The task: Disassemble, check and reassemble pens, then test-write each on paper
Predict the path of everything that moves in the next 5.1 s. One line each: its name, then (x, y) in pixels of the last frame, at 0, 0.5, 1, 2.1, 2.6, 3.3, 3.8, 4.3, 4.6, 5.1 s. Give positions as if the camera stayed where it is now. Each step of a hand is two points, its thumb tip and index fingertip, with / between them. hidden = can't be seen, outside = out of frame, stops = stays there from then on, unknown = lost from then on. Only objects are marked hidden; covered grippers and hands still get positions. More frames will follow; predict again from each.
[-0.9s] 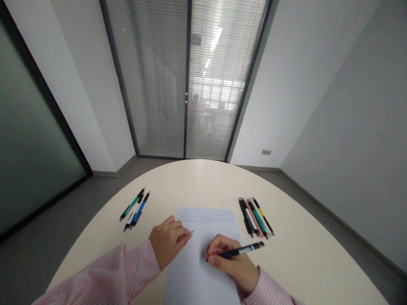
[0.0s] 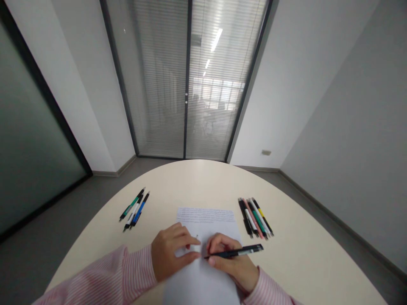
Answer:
dark navy pen barrel: (237, 252) (236, 253) (253, 237) (220, 249) (215, 249) (216, 251) (216, 251) (220, 243) (224, 239) (221, 239)
black and clear ink refill: (205, 258) (205, 260) (192, 239) (198, 250) (198, 250) (198, 250) (198, 250) (198, 250) (197, 246) (192, 242)
left hand: (200, 253)/(199, 246) (201, 259)/(201, 262) (184, 246)/(188, 248) (199, 304)/(201, 300) (203, 297)/(203, 295) outside (197, 303)/outside outside (196, 259)/(201, 257) (188, 241)/(192, 241)
right hand: (209, 263)/(213, 255) (211, 266)/(215, 259) (239, 224)/(237, 223) (226, 247)/(211, 234) (222, 246)/(213, 238) unknown

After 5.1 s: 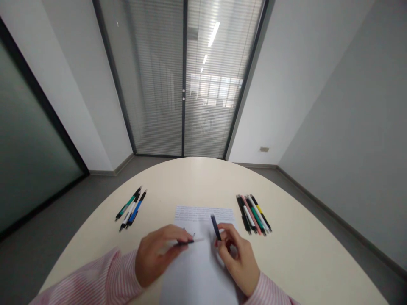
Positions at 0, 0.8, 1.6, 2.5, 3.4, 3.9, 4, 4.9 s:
dark navy pen barrel: (219, 237) (214, 246) (220, 242) (216, 245) (214, 247) (215, 244) (215, 243) (211, 243)
silver pen tip cone: (184, 229) (184, 229) (184, 229) (184, 229) (184, 229) (183, 228) (186, 228) (191, 236)
black and clear ink refill: (186, 243) (189, 233) (203, 223) (196, 233) hidden hidden hidden hidden
left hand: (184, 241)/(188, 241) (191, 237)/(192, 228) (187, 237)/(196, 234) (188, 228)/(187, 227) (188, 236)/(190, 216) (183, 230)/(186, 228) (184, 229)/(186, 228) (186, 237)/(189, 236)
right hand: (220, 241)/(217, 230) (215, 251)/(207, 245) (219, 244)/(213, 237) (218, 249)/(210, 246) (216, 250)/(207, 247) (217, 248)/(209, 243) stops

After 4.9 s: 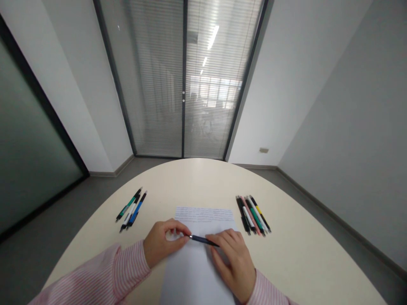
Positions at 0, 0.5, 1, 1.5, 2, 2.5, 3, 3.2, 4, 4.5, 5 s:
dark navy pen barrel: (211, 243) (210, 240) (210, 242) (209, 241) (207, 240) (234, 224) (243, 218) (242, 219) (228, 212) (229, 215) (228, 216)
silver pen tip cone: (190, 236) (190, 238) (191, 237) (189, 233) (187, 230) (218, 238) (227, 236) (227, 238) (206, 213) hidden hidden
left hand: (186, 237)/(189, 236) (185, 238)/(189, 236) (185, 237)/(189, 235) (185, 234)/(188, 232) (184, 229)/(187, 229) (189, 245)/(194, 238) (191, 259)/(194, 263) stops
right hand: (213, 247)/(207, 242) (213, 244)/(209, 245) (211, 245)/(206, 239) (214, 244)/(211, 243) (213, 243)/(209, 246) (248, 209)/(241, 207) (254, 198)/(253, 216) (254, 197)/(250, 214) (225, 202)/(215, 209) (212, 212)/(219, 222) (213, 212)/(218, 223)

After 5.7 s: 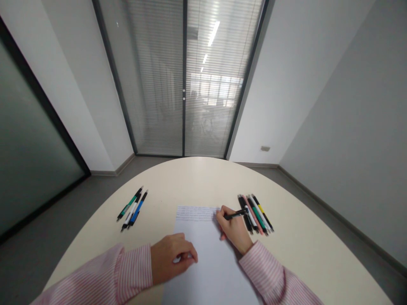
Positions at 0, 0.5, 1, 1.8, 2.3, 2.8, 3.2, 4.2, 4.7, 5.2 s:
dark navy pen barrel: (231, 215) (248, 218) (241, 215) (272, 222) (278, 213) (267, 214) (269, 217) stops
blue pen with black grip: (137, 209) (137, 209) (137, 209) (137, 209) (137, 209) (137, 209) (137, 209) (137, 213) (139, 208) (199, 231)
chrome pen tip cone: hidden hidden hidden hidden hidden hidden hidden hidden (150, 192) (174, 215)
left hand: (190, 259)/(195, 263) (189, 261)/(194, 265) (190, 262)/(194, 267) (189, 261)/(195, 266) (190, 262)/(194, 266) (190, 262)/(194, 266) (190, 265)/(194, 268) (140, 197)/(140, 197) (147, 202)/(148, 199) (190, 222)/(186, 221)
right hand: (217, 211)/(222, 222) (221, 205)/(225, 216) (242, 196)/(230, 200) (285, 202)/(267, 207) (282, 218)/(283, 218) (276, 222)/(272, 221) (222, 253)/(223, 263) (210, 269)/(211, 279) (208, 269)/(210, 279) (210, 252)/(211, 235)

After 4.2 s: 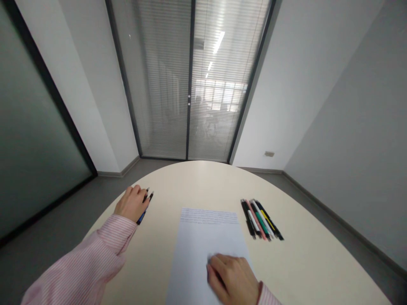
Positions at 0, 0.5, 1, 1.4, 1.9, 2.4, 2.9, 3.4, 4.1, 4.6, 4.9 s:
blue pen with black grip: (144, 212) (146, 208) (203, 230) (217, 234) (233, 246) (232, 247) (231, 246) (232, 245) (234, 246) (236, 245) (238, 245)
chrome pen tip cone: hidden (157, 192) (180, 214) (196, 223) (206, 243) (205, 244) (204, 244) (204, 242) (205, 242) (204, 238) (205, 244)
left hand: (148, 197)/(147, 197) (154, 202)/(155, 199) (194, 221)/(190, 220) (201, 226)/(197, 221) (205, 245)/(205, 242) (204, 241)/(201, 255) (202, 241)/(202, 247) (202, 242)/(205, 241) (203, 240)/(203, 248) (202, 240)/(203, 243) (204, 248)/(207, 245)
right hand: (212, 267)/(214, 277) (211, 267)/(213, 277) (213, 250)/(214, 235) (229, 229)/(226, 236) (223, 239)/(218, 244) (221, 243)/(218, 247) (222, 239)/(219, 245) (222, 240)/(219, 244) (221, 244)/(221, 244) (224, 242)/(223, 242) (228, 241)/(225, 241)

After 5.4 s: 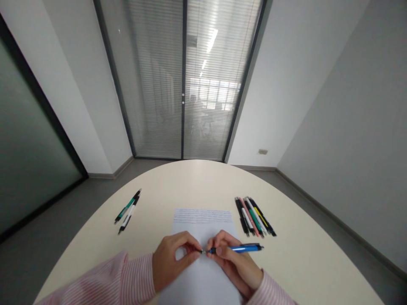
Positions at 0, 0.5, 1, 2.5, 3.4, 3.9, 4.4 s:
blue pen with black grip: (235, 249) (236, 246) (235, 247) (239, 242) (242, 240) (240, 242) (238, 242)
chrome pen tip cone: (201, 252) (189, 238) hidden (188, 235) stops
dark metal pen spring: hidden hidden (205, 248) (192, 237) stops
thin dark ink refill: hidden hidden hidden (206, 238) (190, 229) (188, 267) (195, 248)
left hand: (197, 251)/(199, 252) (185, 240)/(193, 239) (195, 250)/(202, 247) (189, 240)/(187, 249) (177, 229)/(176, 229) (196, 250)/(194, 250) (199, 273)/(199, 278)
right hand: (217, 250)/(217, 248) (219, 245)/(218, 242) (218, 248)/(216, 245) (222, 236)/(221, 237) (227, 233)/(226, 231) (224, 235)/(223, 236) (220, 238)/(220, 240)

